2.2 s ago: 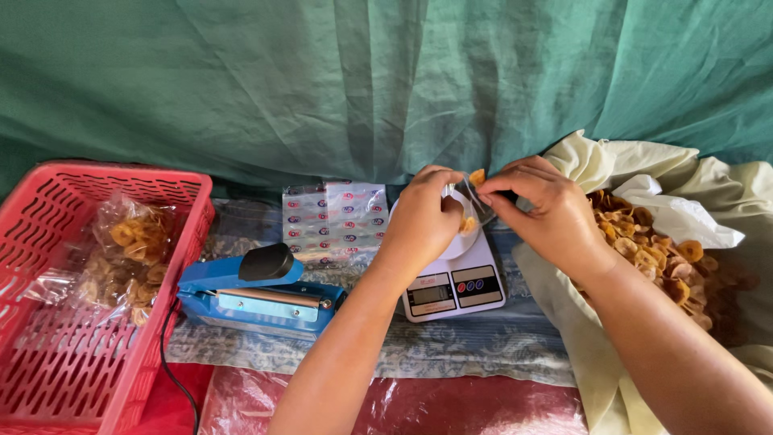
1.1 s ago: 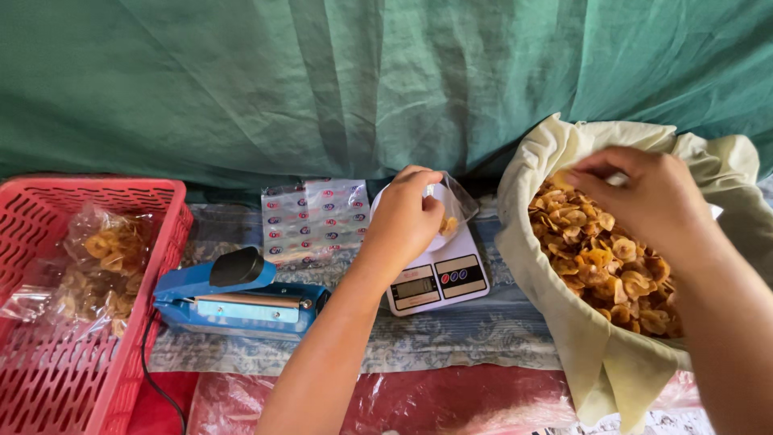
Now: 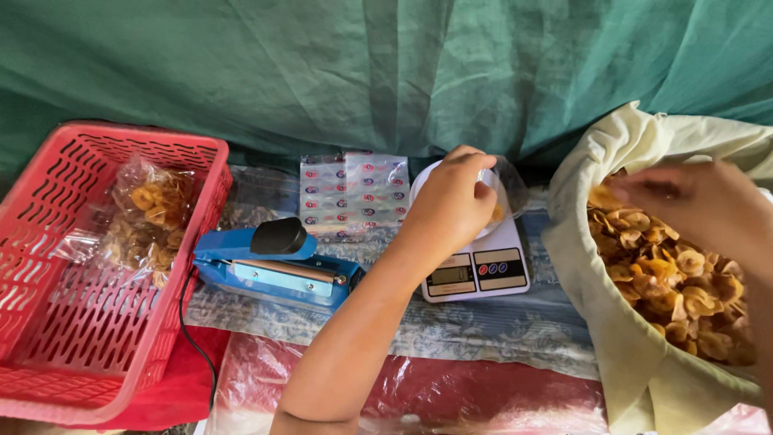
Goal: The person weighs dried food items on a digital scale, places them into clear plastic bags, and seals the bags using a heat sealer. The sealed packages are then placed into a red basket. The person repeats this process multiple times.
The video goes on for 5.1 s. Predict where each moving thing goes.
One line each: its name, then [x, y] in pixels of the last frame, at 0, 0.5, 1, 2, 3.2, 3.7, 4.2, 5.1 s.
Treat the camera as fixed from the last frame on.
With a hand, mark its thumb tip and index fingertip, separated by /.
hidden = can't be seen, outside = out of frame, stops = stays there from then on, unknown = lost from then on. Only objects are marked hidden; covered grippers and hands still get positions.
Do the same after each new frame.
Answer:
clear plastic bag of dried chips: [504, 197] [483, 187] [492, 192] [496, 205] [495, 206] [484, 186] [474, 184] [480, 188]
left hand: [484, 185]/[495, 158] [465, 172]/[472, 146] [459, 174]/[464, 159] [477, 196]/[474, 172] [471, 184]/[475, 163] [456, 179]/[461, 156] [455, 187]/[459, 182] [463, 220]/[470, 220]
right hand: [621, 197]/[619, 184] [521, 201]/[497, 179] [553, 192]/[533, 161] [551, 176]/[550, 154] [534, 179]/[523, 157] [521, 184]/[509, 179] [518, 198]/[497, 186] [537, 239]/[513, 229]

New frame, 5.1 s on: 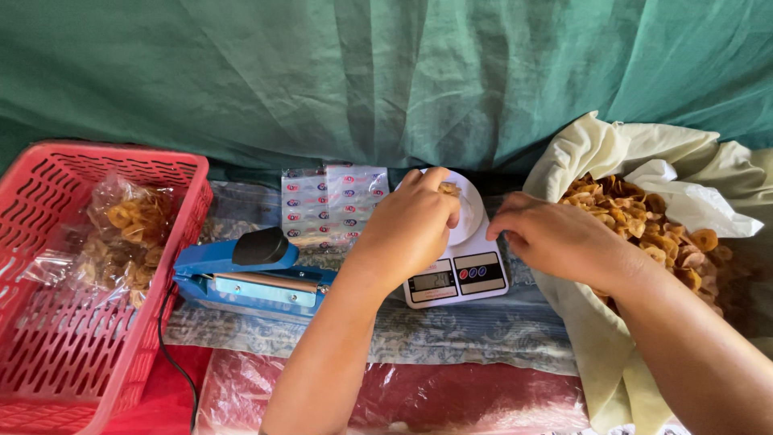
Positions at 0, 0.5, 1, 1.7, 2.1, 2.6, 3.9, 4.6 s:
clear plastic bag of dried chips: [454, 197] [457, 202] [443, 207] [445, 173] [417, 177] [420, 182] [418, 184] [404, 175]
left hand: [439, 228]/[446, 228] [428, 223]/[429, 209] [412, 224]/[408, 218] [424, 169]/[431, 154] [387, 166]/[406, 161] [387, 165]/[398, 161] [385, 171]/[393, 170] [367, 173]/[370, 168]
right hand: [510, 243]/[488, 236] [490, 229]/[491, 223] [482, 208]/[494, 212] [473, 149]/[472, 103] [446, 154]/[438, 139] [444, 150]/[432, 150] [453, 151]/[443, 139] [440, 161]/[431, 152]

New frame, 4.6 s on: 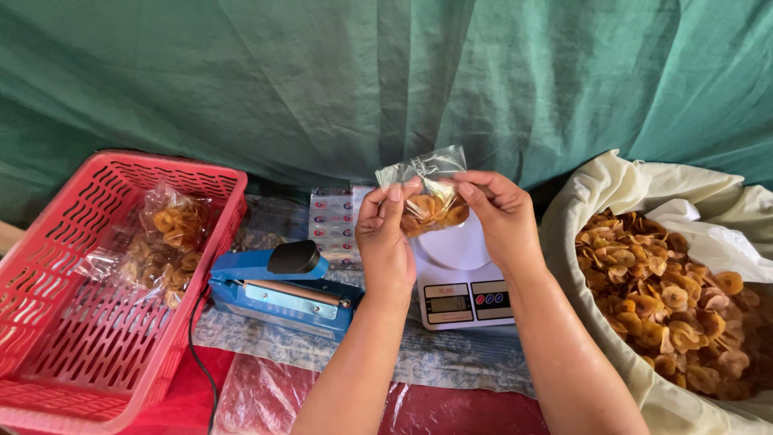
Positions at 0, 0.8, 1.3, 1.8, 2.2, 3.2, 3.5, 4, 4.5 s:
clear plastic bag of dried chips: [429, 197] [446, 209] [463, 189] [290, 297] hidden hidden hidden hidden hidden
left hand: [395, 193]/[397, 189] [412, 198]/[419, 190] [391, 219]/[396, 206] [262, 350]/[257, 322] [280, 328]/[277, 304] [300, 319]/[256, 296] [304, 319]/[253, 298] [304, 323]/[244, 301] [306, 321]/[255, 296]
right hand: [463, 186]/[455, 177] [479, 185]/[471, 180] [483, 169]/[473, 169] [308, 309]/[285, 298] [322, 327]/[294, 321] [295, 312]/[260, 287] [297, 303]/[266, 282] [288, 306]/[251, 279] [283, 310]/[250, 287]

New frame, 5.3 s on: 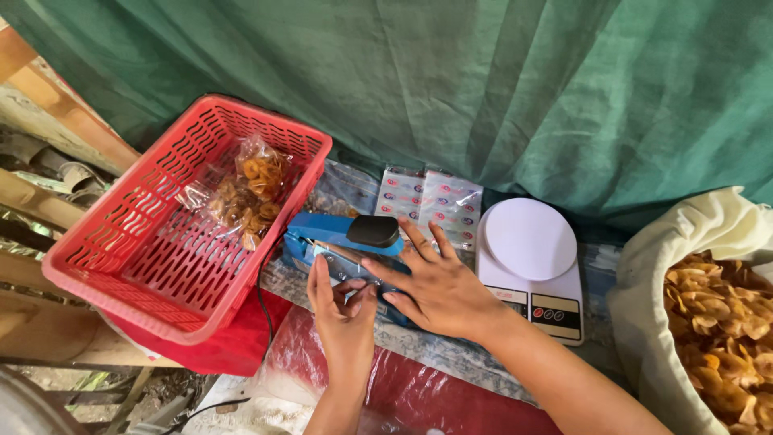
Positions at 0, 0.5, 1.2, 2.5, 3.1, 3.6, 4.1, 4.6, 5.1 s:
clear plastic bag of dried chips: [344, 236] [346, 235] [353, 225] [356, 228] [358, 226] [344, 219] [342, 218] [349, 228] [352, 230]
left hand: [372, 290]/[321, 254] [373, 290]/[321, 254] [370, 291]/[319, 255] [363, 285]/[340, 261] [364, 285]/[334, 260] [363, 280]/[330, 254] [363, 280]/[325, 254] [367, 282]/[319, 255] [369, 286]/[315, 255]
right hand: [387, 297]/[366, 262] [401, 292]/[380, 263] [397, 286]/[384, 256] [402, 286]/[389, 263] [402, 290]/[389, 262] [391, 274]/[376, 247] [383, 269]/[366, 242] [391, 289]/[379, 259] [393, 294]/[381, 265]

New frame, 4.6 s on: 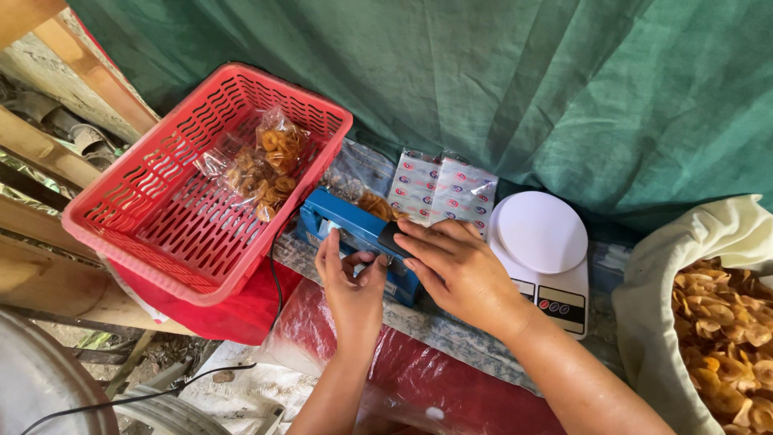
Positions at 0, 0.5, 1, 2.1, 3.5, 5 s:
clear plastic bag of dried chips: [368, 204] [371, 207] [371, 205] [372, 203] [523, 226] [314, 107]
left hand: [382, 260]/[336, 229] [383, 263]/[333, 229] [358, 254]/[365, 260] [370, 246]/[371, 260] [533, 212]/[510, 178] [292, 86]/[298, 90]
right hand: [410, 265]/[400, 235] [411, 270]/[401, 241] [410, 272]/[403, 245] [411, 267]/[405, 245] [532, 240]/[522, 214] [484, 240]/[478, 229]

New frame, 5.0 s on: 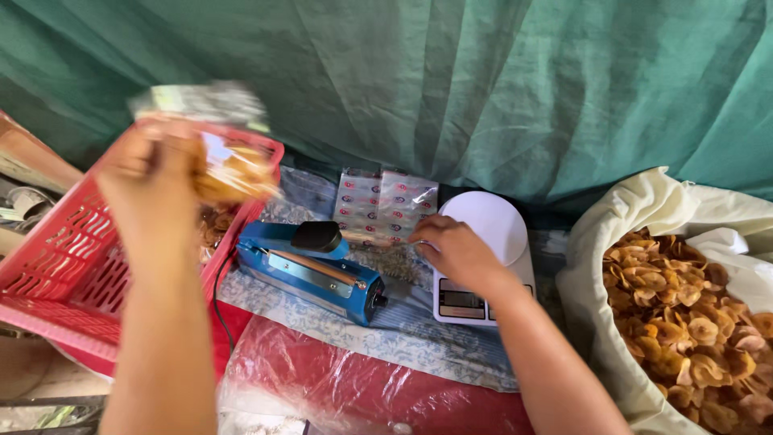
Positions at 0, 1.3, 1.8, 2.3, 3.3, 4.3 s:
clear plastic bag of dried chips: [220, 147] [207, 201] stops
clear plastic bag: hidden [403, 201] [404, 202] [468, 177] [533, 145] [582, 244]
left hand: [182, 133]/[190, 136] [392, 242]/[396, 233] [396, 246]/[399, 236] [430, 199]/[442, 187] [506, 158]/[491, 177] [571, 238]/[579, 227]
right hand: [418, 250]/[411, 240] [419, 248]/[412, 238] [414, 244]/[412, 234] [504, 186]/[495, 184] [554, 171]/[581, 164] [662, 304]/[656, 288]

